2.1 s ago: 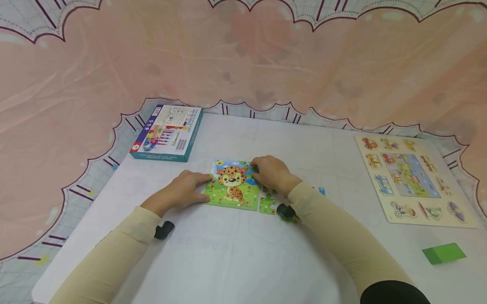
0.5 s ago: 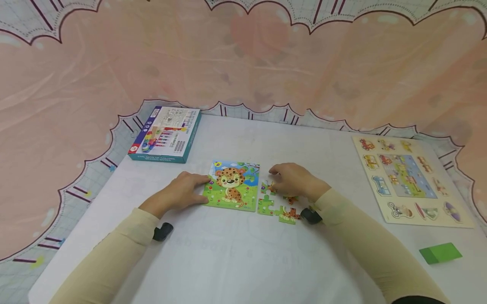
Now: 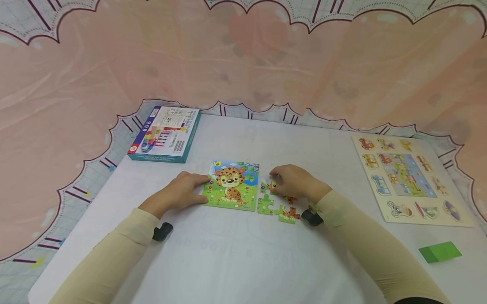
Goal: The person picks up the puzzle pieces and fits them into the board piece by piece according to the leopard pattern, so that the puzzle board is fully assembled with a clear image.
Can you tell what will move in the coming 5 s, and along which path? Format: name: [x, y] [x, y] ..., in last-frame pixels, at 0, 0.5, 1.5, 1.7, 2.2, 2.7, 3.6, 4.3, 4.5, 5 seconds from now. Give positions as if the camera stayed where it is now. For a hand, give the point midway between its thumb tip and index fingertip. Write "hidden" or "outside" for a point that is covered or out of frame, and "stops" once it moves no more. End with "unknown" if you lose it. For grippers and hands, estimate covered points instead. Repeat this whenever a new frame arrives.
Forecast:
green and blue puzzle piece with leopard cheek: [268, 187] [268, 186] [268, 181] [268, 181] [267, 179] [261, 176] [243, 179] [230, 180] [226, 180] [221, 180]
right hand: [265, 183] [265, 183] [265, 181] [265, 181] [264, 177] [256, 176] [236, 178] [226, 180] [223, 179] [219, 179]

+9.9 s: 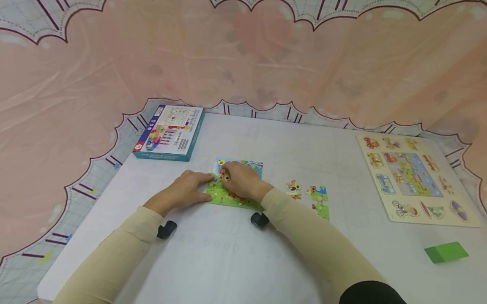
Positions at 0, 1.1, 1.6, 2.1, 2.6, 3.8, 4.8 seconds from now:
puzzle piece with leopard face: [294, 187] [294, 187] [294, 187] [293, 188] [293, 186] [279, 180] [253, 177]
right hand: [217, 175] [267, 177] [283, 184] [290, 189] [292, 189] [277, 182] [253, 177]

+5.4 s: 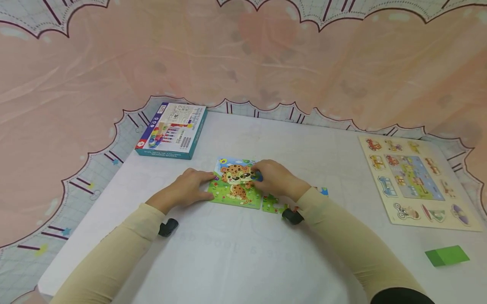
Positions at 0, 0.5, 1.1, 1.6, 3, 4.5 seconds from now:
puzzle piece with leopard face: [246, 177] [240, 176] [237, 176] stops
right hand: [247, 176] [241, 176] [237, 179] [236, 179] [230, 181] [229, 180]

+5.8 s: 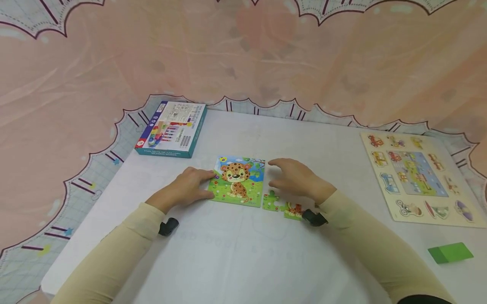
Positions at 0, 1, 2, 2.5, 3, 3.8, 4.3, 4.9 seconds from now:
right hand: [264, 173] [296, 184] [311, 187] [310, 184] [310, 181] [308, 181] [316, 182] [316, 181]

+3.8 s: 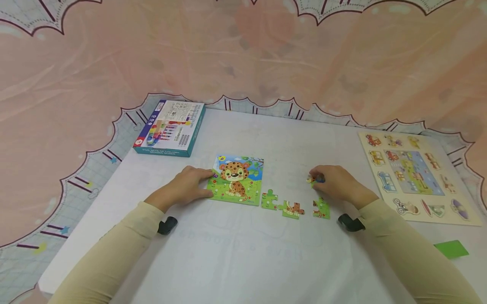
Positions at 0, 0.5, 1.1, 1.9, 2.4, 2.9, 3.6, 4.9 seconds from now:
blue and green puzzle piece with orange tab: [317, 179] [317, 180] [317, 179] [312, 176] [301, 175] [282, 176] [266, 178] [254, 177]
right hand: [307, 180] [314, 181] [315, 180] [311, 177] [299, 175] [279, 176] [262, 178] [251, 178]

